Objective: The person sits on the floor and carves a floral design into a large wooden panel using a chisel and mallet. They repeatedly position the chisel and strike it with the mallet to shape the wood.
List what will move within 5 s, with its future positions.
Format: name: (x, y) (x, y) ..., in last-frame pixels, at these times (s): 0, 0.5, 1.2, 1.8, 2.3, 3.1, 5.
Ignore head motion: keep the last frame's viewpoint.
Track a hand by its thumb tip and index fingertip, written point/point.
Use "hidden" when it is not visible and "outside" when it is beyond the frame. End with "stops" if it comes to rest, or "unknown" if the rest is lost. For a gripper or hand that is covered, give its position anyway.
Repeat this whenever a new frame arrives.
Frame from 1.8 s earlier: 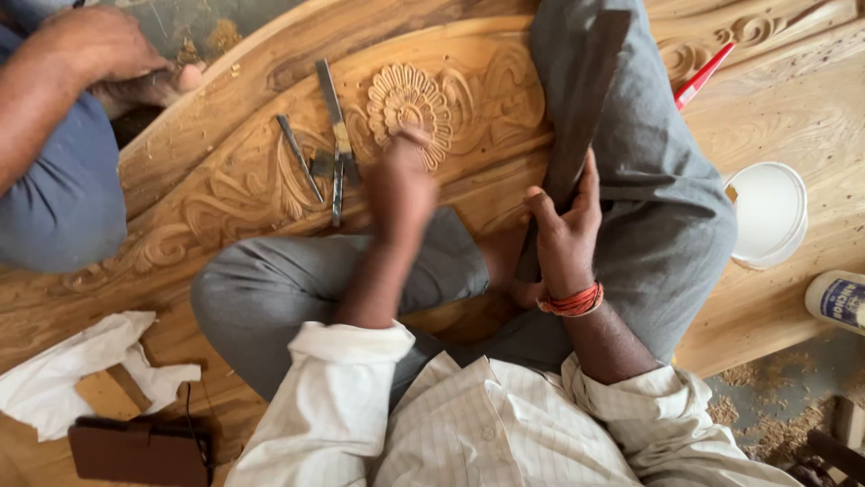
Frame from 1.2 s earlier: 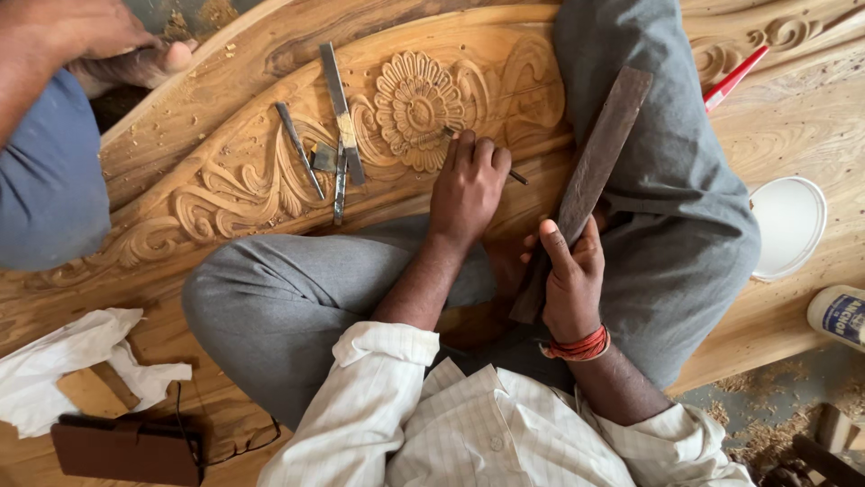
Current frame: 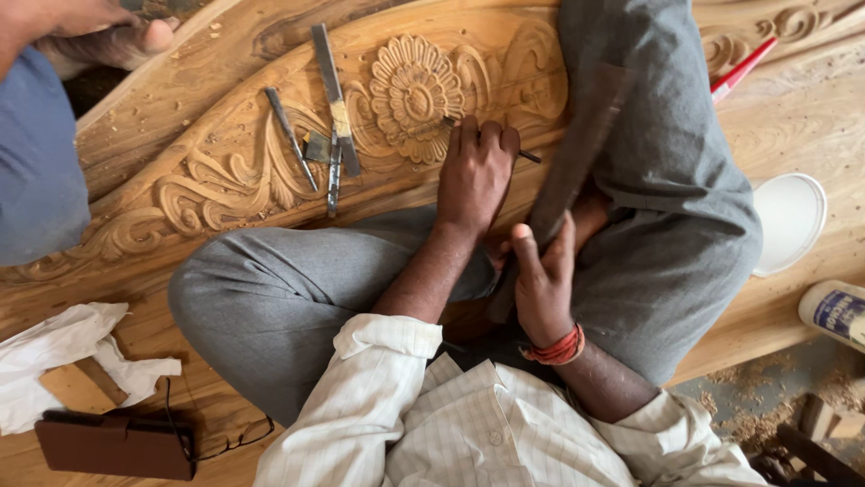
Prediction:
dark wooden mallet stick: (564, 187) (554, 192) (548, 161) (543, 161) (541, 157) (608, 148) hidden
thin metal carving chisel: (492, 139) (488, 137) (483, 138) (479, 138) (476, 134) (306, 75) (392, 84)
left hand: (493, 140)/(494, 137) (494, 141)/(493, 137) (493, 142)/(491, 139) (492, 141)/(488, 136) (485, 139)/(485, 135) (349, 72)/(346, 67) (402, 84)/(388, 76)
right hand: (522, 228)/(539, 201) (514, 226)/(546, 187) (509, 225)/(546, 183) (504, 225)/(542, 182) (501, 220)/(538, 175) (542, 199)/(579, 166) unknown

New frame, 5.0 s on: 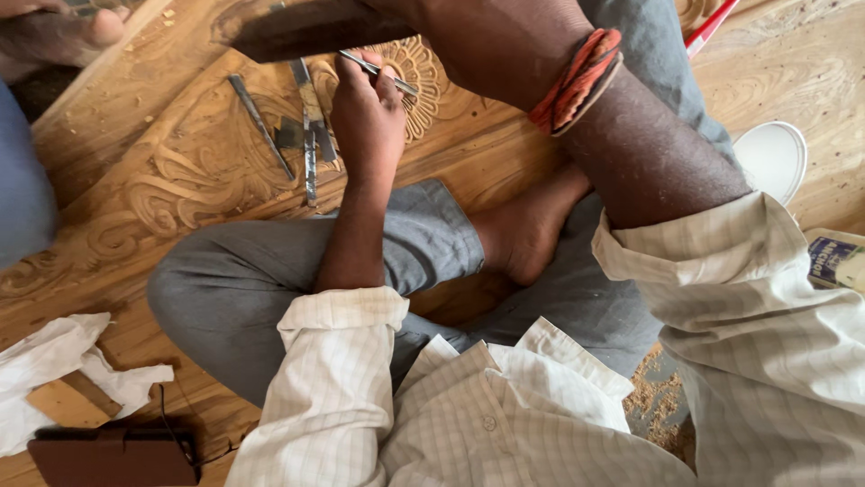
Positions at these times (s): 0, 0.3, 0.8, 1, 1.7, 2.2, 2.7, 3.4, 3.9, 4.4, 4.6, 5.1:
dark wooden mallet stick: hidden (411, 19) (449, 39) (454, 37) (462, 64) (449, 31) (400, 37) (421, 40) (448, 41) (441, 11) (427, 22) (421, 29)
thin metal carving chisel: (377, 72) (382, 68) (388, 77) (387, 73) (381, 94) (355, 68) (368, 79) (387, 80) (381, 81) (349, 70) (353, 72) (372, 80)
left hand: (387, 71)/(372, 64) (394, 66)/(378, 60) (399, 71)/(387, 71) (399, 72)/(386, 72) (394, 81)/(379, 81) (372, 64)/(363, 59) (381, 65)/(365, 64) (393, 67)/(376, 67) (391, 64)/(378, 74) (366, 62)/(362, 51) (368, 64)/(366, 56) (389, 59)/(380, 73)

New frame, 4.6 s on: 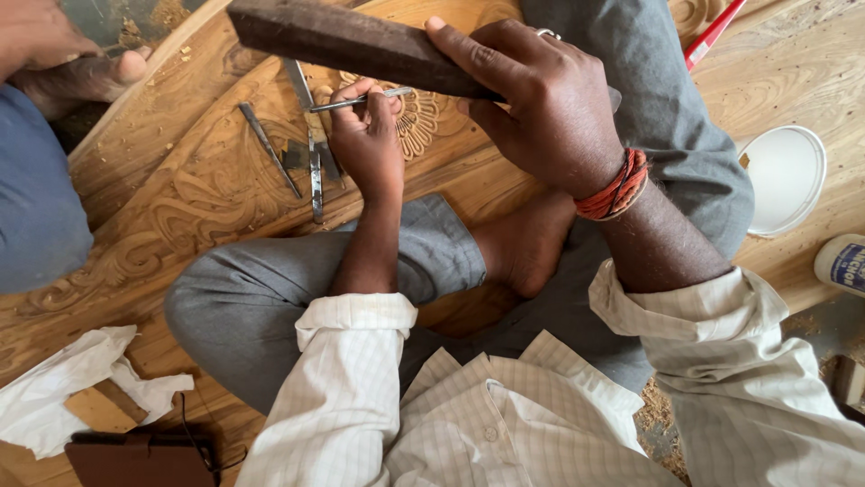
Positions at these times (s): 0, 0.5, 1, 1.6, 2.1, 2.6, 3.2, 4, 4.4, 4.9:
dark wooden mallet stick: (422, 62) (416, 70) (430, 64) (418, 59) (419, 55) (380, 96) (396, 72) (442, 68) (560, 70) (548, 80)
thin metal carving chisel: (361, 100) (379, 107) (383, 101) (345, 101) (356, 103) (386, 128) (393, 106) (376, 109) (343, 106) (357, 120)
left hand: (375, 92)/(373, 84) (395, 86)/(387, 99) (399, 85)/(386, 100) (370, 84)/(370, 82) (370, 88)/(370, 77) (388, 99)/(383, 102) (394, 85)/(386, 86) (387, 87)/(384, 107) (349, 88)/(353, 76) (366, 104)/(359, 85)
right hand: (467, 108)/(440, 26) (425, 72)/(371, 54) (450, 75)/(389, 43) (468, 91)/(436, 26) (466, 96)/(436, 19) (413, 89)/(364, 62) (428, 71)/(377, 52) (470, 81)/(429, 38) (542, 123)/(564, 57) (528, 121)/(543, 71)

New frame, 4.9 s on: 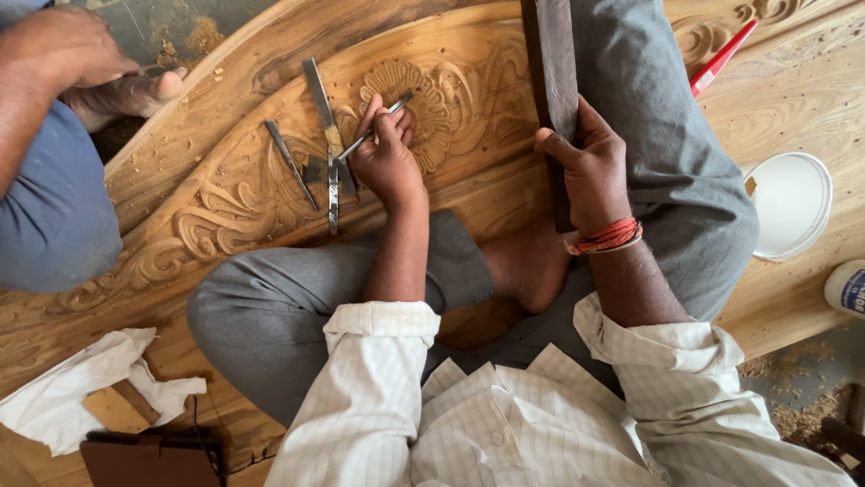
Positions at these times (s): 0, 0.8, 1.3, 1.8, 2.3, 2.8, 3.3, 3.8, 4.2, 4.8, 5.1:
dark wooden mallet stick: (558, 95) (390, 116) (382, 102) (396, 102) (413, 86) (484, 115) (536, 98) (528, 99) (540, 103) (515, 83) (517, 66)
thin metal carving chisel: (373, 129) (407, 136) (401, 120) (402, 122) (387, 122) (331, 114) (346, 57) (342, 81) (390, 45) (406, 64) (404, 64)
left hand: (382, 113)/(376, 95) (405, 115)/(394, 110) (399, 107)/(404, 114) (279, 1)/(284, 0) (383, 84)/(376, 76) (340, 95)/(335, 82) (373, 68)/(368, 53) (367, 82)/(361, 77) (393, 44)/(373, 6) (401, 33)/(402, 42) (402, 32)/(402, 40)
right hand: (538, 133)/(554, 87) (420, 102)/(385, 87) (412, 93)/(381, 77) (423, 97)/(389, 80) (435, 77)/(411, 58) (510, 146)/(519, 96) (529, 128)/(524, 125) (535, 125)/(521, 127) (542, 146)/(536, 113) (514, 147)/(546, 54) (502, 96)/(506, 12)

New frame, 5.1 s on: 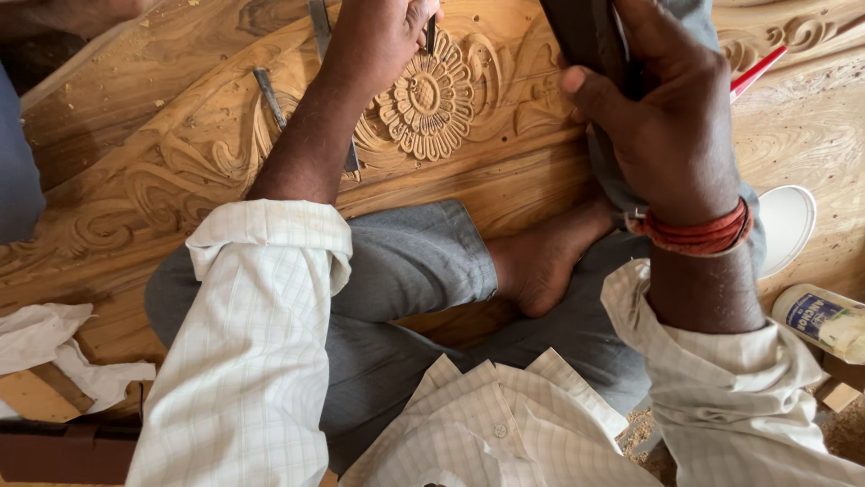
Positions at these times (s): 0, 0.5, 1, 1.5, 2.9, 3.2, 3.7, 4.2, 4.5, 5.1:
dark wooden mallet stick: (592, 47) (578, 42) (620, 28) (621, 16) (576, 15) (576, 25) (580, 96) (572, 104) (563, 100) (394, 219)
thin metal carving chisel: (431, 27) (432, 25) (440, 24) (438, 23) (440, 10) (439, 11) (361, 58) (366, 65) (401, 65) (417, 103)
left hand: outside outside outside/(432, 9) outside (443, 9)/outside (442, 18)/(440, 9) (392, 46)/(386, 52) (392, 70)/(382, 65) (418, 75)/(419, 56) (416, 112)/(432, 91)
right hand: (567, 80)/outside (546, 67)/outside (597, 48)/(631, 60) (601, 31)/(628, 38) (582, 66)/outside (581, 82)/outside (580, 155)/(588, 111) (577, 157)/(564, 133) (579, 143)/(544, 148) (471, 246)/(472, 192)

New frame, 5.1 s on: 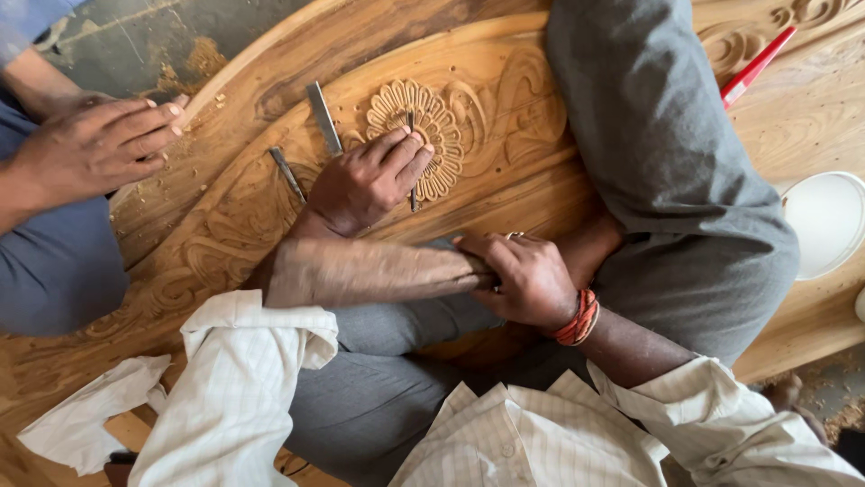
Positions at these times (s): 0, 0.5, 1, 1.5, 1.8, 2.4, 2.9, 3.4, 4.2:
dark wooden mallet stick: (399, 271) (397, 275) (406, 195) (397, 193) (400, 165) (448, 116) (482, 106) (452, 119) (523, 105)
thin metal carving chisel: (412, 160) (415, 156) (416, 130) (417, 113) (408, 107) (390, 95) (394, 105) (398, 106) (378, 80)
left hand: (413, 167)/(424, 147) (409, 158)/(427, 143) (418, 165)/(426, 131) (415, 161)/(423, 127) (410, 128)/(419, 116) (407, 105)/(400, 95) (410, 100)/(414, 96) (405, 109)/(403, 106) (402, 84)/(402, 76)
right hand: (475, 286)/(466, 239) (477, 284)/(463, 241) (471, 251)/(480, 208) (461, 254)/(469, 209) (460, 243)/(473, 193) (499, 213)/(511, 158) (499, 207)/(519, 152) (498, 209)/(515, 155) (529, 204)/(540, 155)

